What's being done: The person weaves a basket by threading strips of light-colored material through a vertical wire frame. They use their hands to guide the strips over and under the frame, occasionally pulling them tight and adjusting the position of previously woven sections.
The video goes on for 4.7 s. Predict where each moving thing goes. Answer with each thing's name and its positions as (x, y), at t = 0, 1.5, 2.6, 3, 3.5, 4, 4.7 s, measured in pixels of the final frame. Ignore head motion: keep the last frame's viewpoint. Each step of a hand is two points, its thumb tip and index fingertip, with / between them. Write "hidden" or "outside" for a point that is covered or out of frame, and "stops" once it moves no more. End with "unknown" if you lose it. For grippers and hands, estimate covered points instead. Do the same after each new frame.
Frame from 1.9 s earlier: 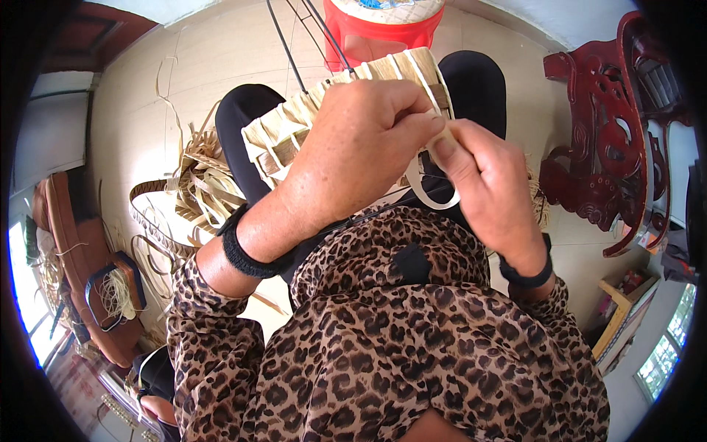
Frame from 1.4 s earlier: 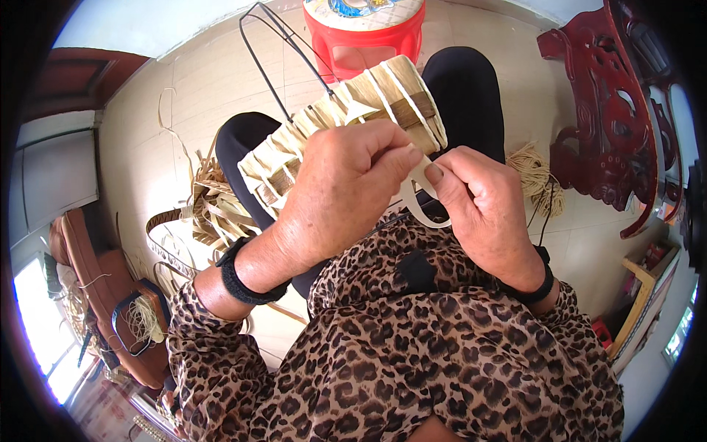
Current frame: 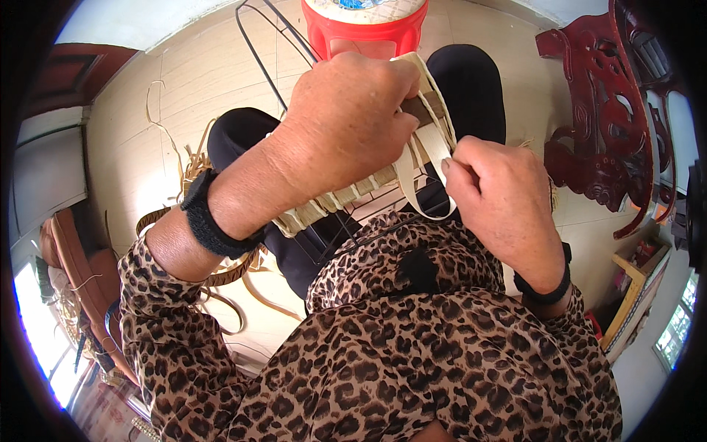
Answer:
partly woven wire-frame basket: (370, 180) (350, 146) (380, 158) (352, 141) stops
pale flat weaving strip: (435, 149) (371, 69) (382, 63) (372, 37) (373, 38) (395, 26) (517, 74)
left hand: (401, 102)/(403, 81) (357, 21)/(344, 29) (380, 114)/(378, 60) (361, 24)/(367, 31) (362, 9)/(368, 23) (388, 33)/(381, 49) outside
right hand: (461, 152)/(473, 163) (392, 53)/(376, 48) (364, 28)/(364, 44) (387, 7)/(363, 15) (382, 12)/(358, 6) outside outside

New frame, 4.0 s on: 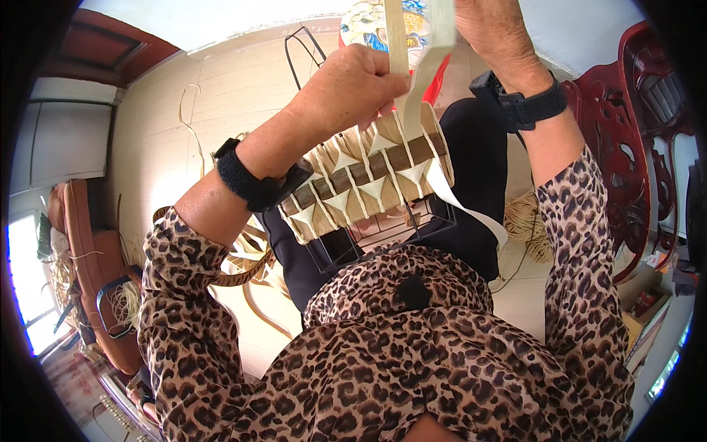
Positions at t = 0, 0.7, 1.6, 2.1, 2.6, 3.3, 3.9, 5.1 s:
pale flat weaving strip: (425, 66) (528, 121) (441, 248) (389, 56) (387, 66) (421, 58) (425, 41) (405, 69)
left hand: (418, 72)/(409, 85) outside (370, 82)/(395, 62) (383, 81)/(383, 70) (387, 104)/(383, 90) (423, 61)/(416, 64) (419, 42)/(422, 46) (395, 14)/(389, 33)
right hand: outside outside/(358, 4) (476, 33)/(478, 24) (396, 83)/(422, 83) (387, 75)/(413, 81) (412, 38)/(391, 18) (454, 35)/(449, 50) (431, 81)/(431, 82)

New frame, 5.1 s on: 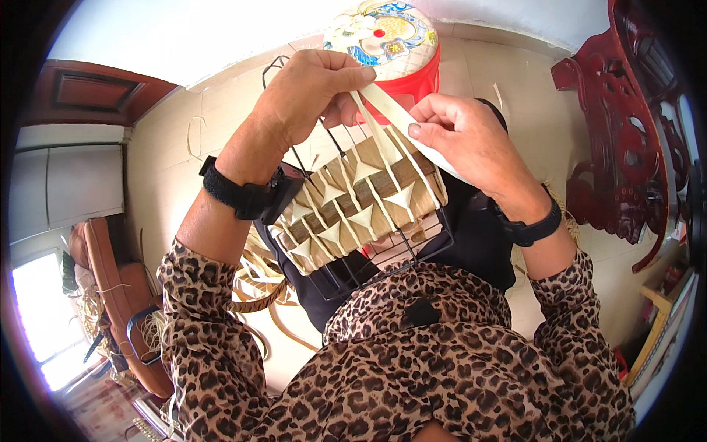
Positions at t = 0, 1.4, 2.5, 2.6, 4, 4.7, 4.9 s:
partly woven wire-frame basket: (358, 199) (401, 210) (389, 206) (390, 207) (376, 199) (370, 193) (362, 196)
pale flat weaving strip: (392, 110) (377, 110) (357, 121) (356, 121) (374, 112) (347, 108) (332, 124)
left hand: (377, 58)/(374, 77) (404, 170)/(402, 134) (373, 167)/(371, 157) (369, 163)/(371, 159) (379, 201)/(373, 177) (378, 195)/(371, 164) (363, 199)/(345, 175)
right hand: (417, 119)/(419, 118) (415, 169)/(411, 160) (393, 148)/(394, 141) (389, 139)/(388, 129) (382, 127)/(382, 125) (367, 121)/(378, 118) (358, 126)/(381, 131)

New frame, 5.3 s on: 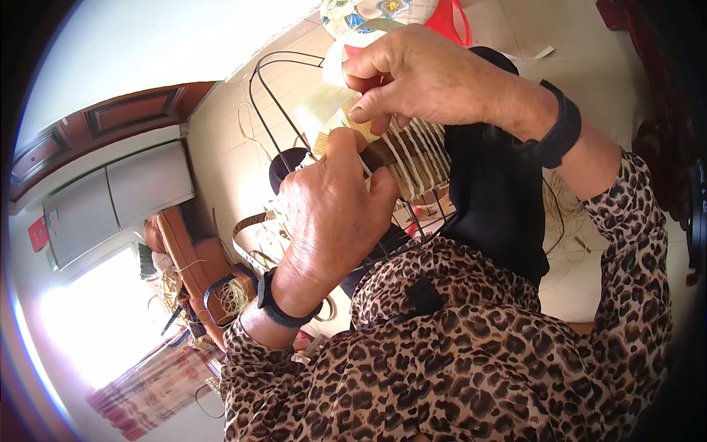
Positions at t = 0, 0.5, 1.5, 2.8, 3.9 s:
partly woven wire-frame basket: (395, 160) (395, 171) (386, 176) (412, 159) (355, 169)
pale flat weaving strip: (326, 102) (327, 115) (326, 122) (356, 121) (428, 94)
left hand: (387, 160)/(366, 145) (382, 164)/(369, 147) (383, 184)/(368, 167) (414, 162)/(402, 136) (441, 141)/(431, 137)
right hand: (361, 102)/(388, 96) (367, 118)/(388, 105) (362, 156)/(378, 146) (407, 145)/(411, 137) (485, 153)/(491, 164)

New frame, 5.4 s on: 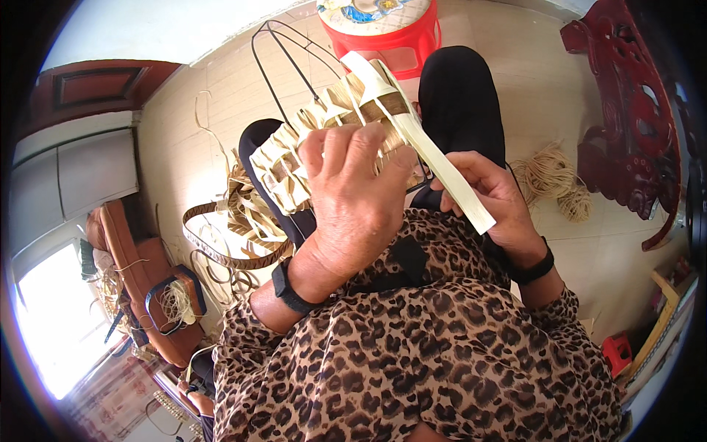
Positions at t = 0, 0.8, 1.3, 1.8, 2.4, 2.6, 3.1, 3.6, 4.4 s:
partly woven wire-frame basket: (331, 119) (341, 141) (341, 141) (341, 141) (366, 142) (360, 142) (362, 141) (365, 140) (358, 144)
pale flat weaving strip: (442, 168) (492, 147) (574, 106) (585, 72) (489, 157) (489, 157) (454, 145) (459, 142) (422, 126)
left hand: (401, 160)/(410, 140) (490, 242)/(503, 220) (506, 229)/(512, 212) (495, 244)/(521, 222) (385, 66)/(387, 53) (383, 60)/(384, 55) (383, 59)/(387, 56) (387, 69)/(392, 54) (374, 61)/(379, 60)
right hand: (461, 175)/(443, 155) (451, 165)/(439, 145) (604, 234)/(591, 229) (545, 230)/(537, 232) (603, 194)/(595, 173) (524, 104)/(516, 89) (419, 81)/(421, 65) (428, 74)/(417, 59) (444, 136)/(454, 142)

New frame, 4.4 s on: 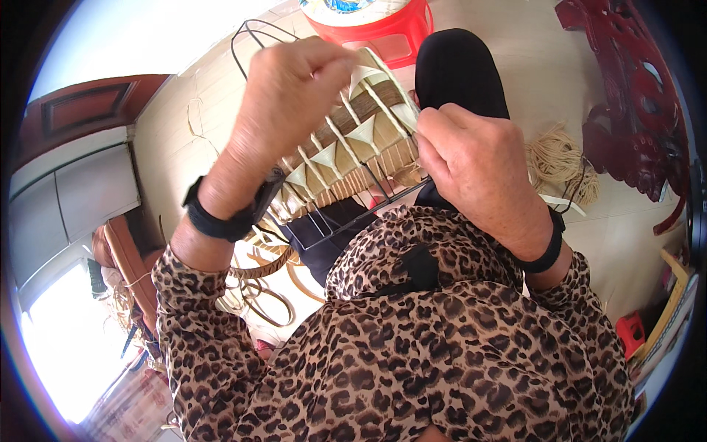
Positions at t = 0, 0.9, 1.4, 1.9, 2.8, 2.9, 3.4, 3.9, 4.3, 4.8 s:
partly woven wire-frame basket: (345, 141) (356, 149) (345, 148) (338, 145) (355, 138) (356, 137) (358, 144) (366, 146) (350, 146) (347, 141)
pale flat weaving strip: (411, 116) (412, 120) (415, 135) (427, 137) (447, 124) (450, 121) (451, 124) (434, 135) (417, 136) (423, 139)
left hand: (352, 54)/(358, 52) (361, 67)/(371, 56) (369, 67)/(369, 59) (347, 76)/(345, 69) (348, 70)/(351, 66) (354, 72)/(358, 67) (355, 96)/(355, 76) (358, 94)/(367, 67) (354, 96)/(379, 65) (362, 74)/(376, 38)
right hand: (433, 124)/(444, 130) (434, 123)/(451, 140) (453, 155)/(461, 163) (457, 171)/(452, 142) (449, 128)/(455, 123) (456, 124)/(460, 131) (455, 128)/(470, 153) (446, 140)/(467, 156) (438, 142)/(453, 162) (449, 161)/(456, 167)

